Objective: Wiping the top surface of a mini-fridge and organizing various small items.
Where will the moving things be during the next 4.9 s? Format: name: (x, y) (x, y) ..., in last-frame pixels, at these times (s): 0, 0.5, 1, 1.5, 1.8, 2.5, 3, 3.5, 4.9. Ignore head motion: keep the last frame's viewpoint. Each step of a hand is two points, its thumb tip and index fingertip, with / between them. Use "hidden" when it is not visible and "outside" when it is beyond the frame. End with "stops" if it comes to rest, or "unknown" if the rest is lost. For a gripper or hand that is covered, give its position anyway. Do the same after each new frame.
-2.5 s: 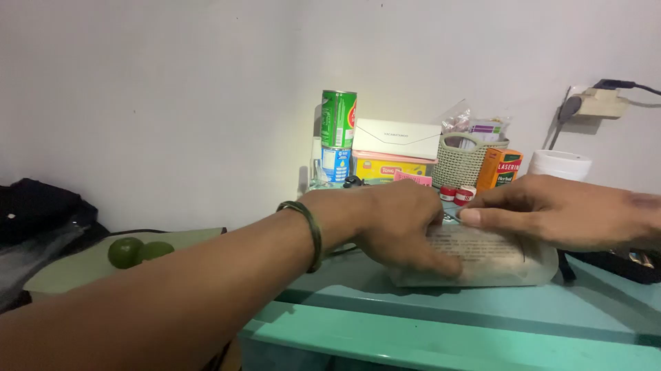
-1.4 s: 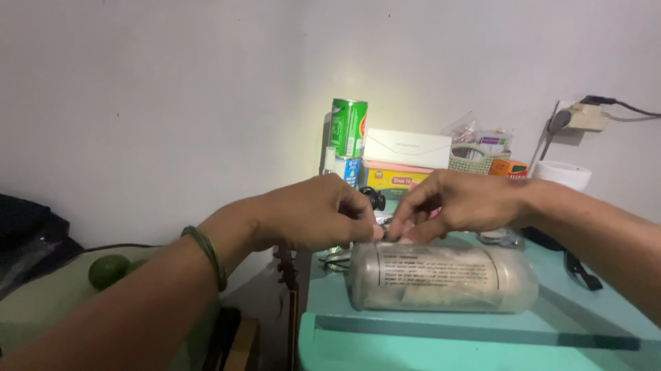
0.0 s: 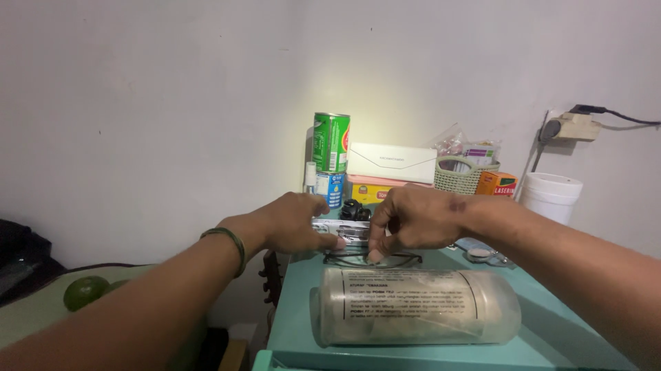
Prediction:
pink packet: (420, 215) (420, 215) (426, 217) (416, 178) (460, 171) (475, 130) (465, 139) stops
black zippered case: (583, 259) (583, 259) (583, 259) (583, 259) (583, 259) (583, 259) (583, 259) (583, 259) (590, 271)
orange Laserin box: (498, 185) (498, 185) (498, 185) (498, 185) (498, 185) (498, 185) (498, 185) (494, 195) (511, 191)
left hand: (340, 248)/(321, 212) (365, 222)/(357, 218) (416, 213)/(434, 189) (413, 183)/(406, 178) (437, 184)/(429, 175) (423, 196)/(415, 190) (440, 195)/(435, 193) (494, 245)/(466, 231) (533, 238)/(519, 239)
right hand: (374, 259)/(376, 256) (459, 206)/(457, 206) (471, 221)/(471, 222) (478, 190)/(478, 200) (473, 170)/(474, 180) (482, 136)/(488, 135) (501, 122)/(487, 104) (511, 190)/(499, 173) (627, 271)/(643, 281)

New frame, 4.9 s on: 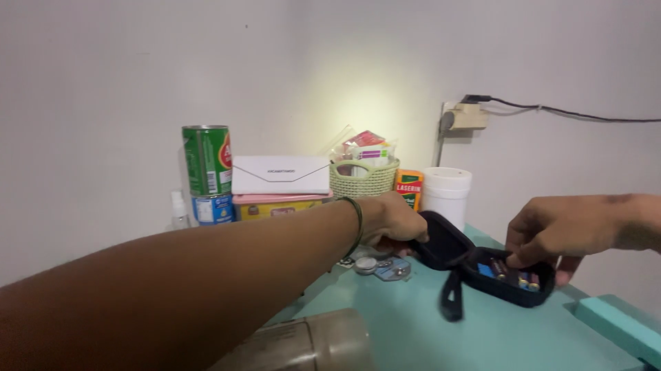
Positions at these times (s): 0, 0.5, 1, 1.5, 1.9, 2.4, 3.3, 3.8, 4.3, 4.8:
black zippered case: (480, 263) (486, 252) (476, 258) (466, 264) (488, 265) (501, 262) (511, 263) (515, 254) (515, 258) (484, 262)
left hand: (427, 237)/(416, 240) (468, 259)/(455, 224) (424, 247)/(419, 246) (414, 232)/(404, 236) (515, 297)/(459, 234) (526, 294)/(463, 243) (528, 314)/(513, 249) (532, 285)/(471, 243) (542, 306)/(461, 256) (418, 267)/(382, 241)
right hand: (506, 260)/(522, 267) (501, 248)/(501, 262) (488, 251)/(500, 221) (474, 288)/(460, 234) (513, 253)/(493, 260) (534, 256)/(551, 265) (549, 257)/(550, 265) (553, 266)/(555, 282) (552, 281)/(561, 297) (438, 209)/(442, 211)

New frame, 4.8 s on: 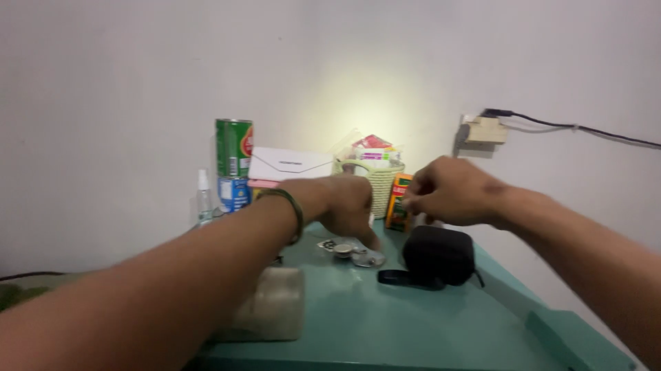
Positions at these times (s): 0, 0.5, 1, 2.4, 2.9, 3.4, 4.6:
clear plastic bottle with printed label: (263, 307) (263, 307) (263, 307) (263, 307) (263, 307) (263, 307) (177, 305)
translucent bottle cap: (289, 303) (289, 303) (289, 303) (289, 303) (289, 303) (289, 303) (268, 307)
small red and white jar: (371, 221) (371, 217) (370, 214) (366, 208) stops
coin battery blister pack: (357, 254) (357, 254) (357, 254) (361, 241) (359, 236) (354, 231) hidden
left hand: (376, 252)/(354, 228) (344, 260)/(332, 249) (342, 259)/(332, 250) (354, 251)/(331, 239) (340, 234)/(332, 231) (357, 230)/(338, 220) (251, 267)/(229, 272)
right hand: (404, 205)/(412, 209) (358, 224)/(360, 218) (373, 211)/(378, 204) (366, 200)/(375, 191) (374, 189)/(389, 181) (380, 239)/(382, 231) (309, 235)/(315, 243)

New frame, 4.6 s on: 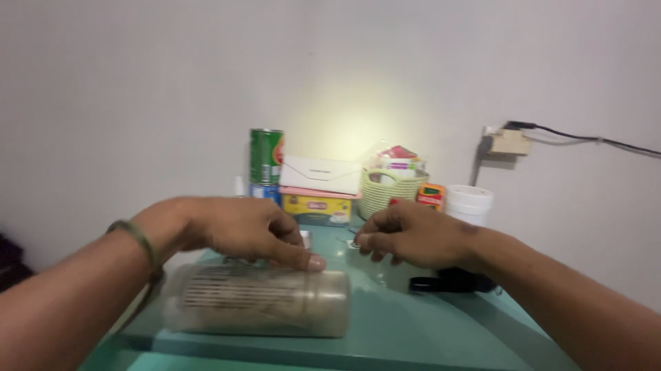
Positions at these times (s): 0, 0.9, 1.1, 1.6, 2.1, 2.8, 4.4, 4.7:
clear plastic bottle with printed label: (256, 299) (225, 302) (217, 309) (203, 307) (210, 318) outside hidden outside
translucent bottle cap: (333, 303) (297, 290) (293, 294) (284, 300) (293, 316) (69, 214) hidden outside
black zippered case: (460, 280) (460, 280) (460, 280) (462, 259) (429, 251) (181, 218) hidden outside
left hand: (319, 266)/(289, 271) (220, 342)/(224, 265) (207, 350)/(217, 263) (194, 360)/(214, 266) (202, 368)/(226, 276) (12, 314)/(38, 244) unknown
right hand: (362, 238)/(363, 246) (289, 324)/(335, 269) (274, 343)/(321, 298) (447, 256)/(514, 272) (408, 262)/(466, 254) (154, 232)/(230, 202) unknown

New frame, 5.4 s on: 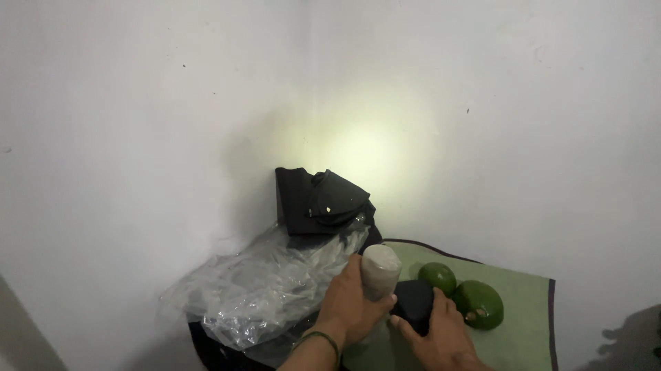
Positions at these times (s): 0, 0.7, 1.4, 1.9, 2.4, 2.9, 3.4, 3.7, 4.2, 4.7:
clear plastic bottle with printed label: (379, 276) (499, 359) hidden hidden hidden hidden hidden hidden hidden hidden
translucent bottle cap: (381, 260) (524, 306) hidden hidden hidden hidden hidden hidden hidden hidden
left hand: (392, 297)/(367, 268) outside/(487, 306) unknown
right hand: (395, 319)/(441, 288) (561, 350)/(594, 297) unknown

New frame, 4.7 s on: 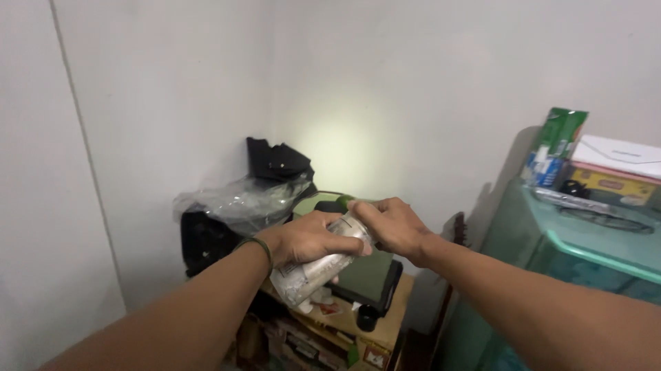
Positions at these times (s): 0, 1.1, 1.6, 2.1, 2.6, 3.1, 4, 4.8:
clear plastic bottle with printed label: (318, 263) (269, 224) (294, 189) (304, 174) (307, 184) (302, 194) (269, 242) (294, 224)
translucent bottle cap: (358, 227) (318, 212) (342, 199) (351, 213) (350, 219) (346, 217) (336, 214) (336, 214)
rolled beige cloth: hidden (285, 211) (304, 178) (314, 162) (317, 171) (316, 185) (347, 222) (354, 270)
left hand: (368, 251)/(358, 247) (288, 221)/(295, 215) (310, 183)/(311, 176) (317, 171)/(318, 163) (321, 180)/(322, 169) (317, 191)/(319, 184) (286, 245)/(291, 236) (313, 209)/(303, 211)
right hand: (354, 205)/(358, 231) (321, 203)/(326, 227) (330, 195)/(350, 199) (341, 222)/(362, 209) (341, 229)/(359, 214) (336, 189)/(334, 191) (369, 207)/(361, 212) (350, 224)/(335, 247)

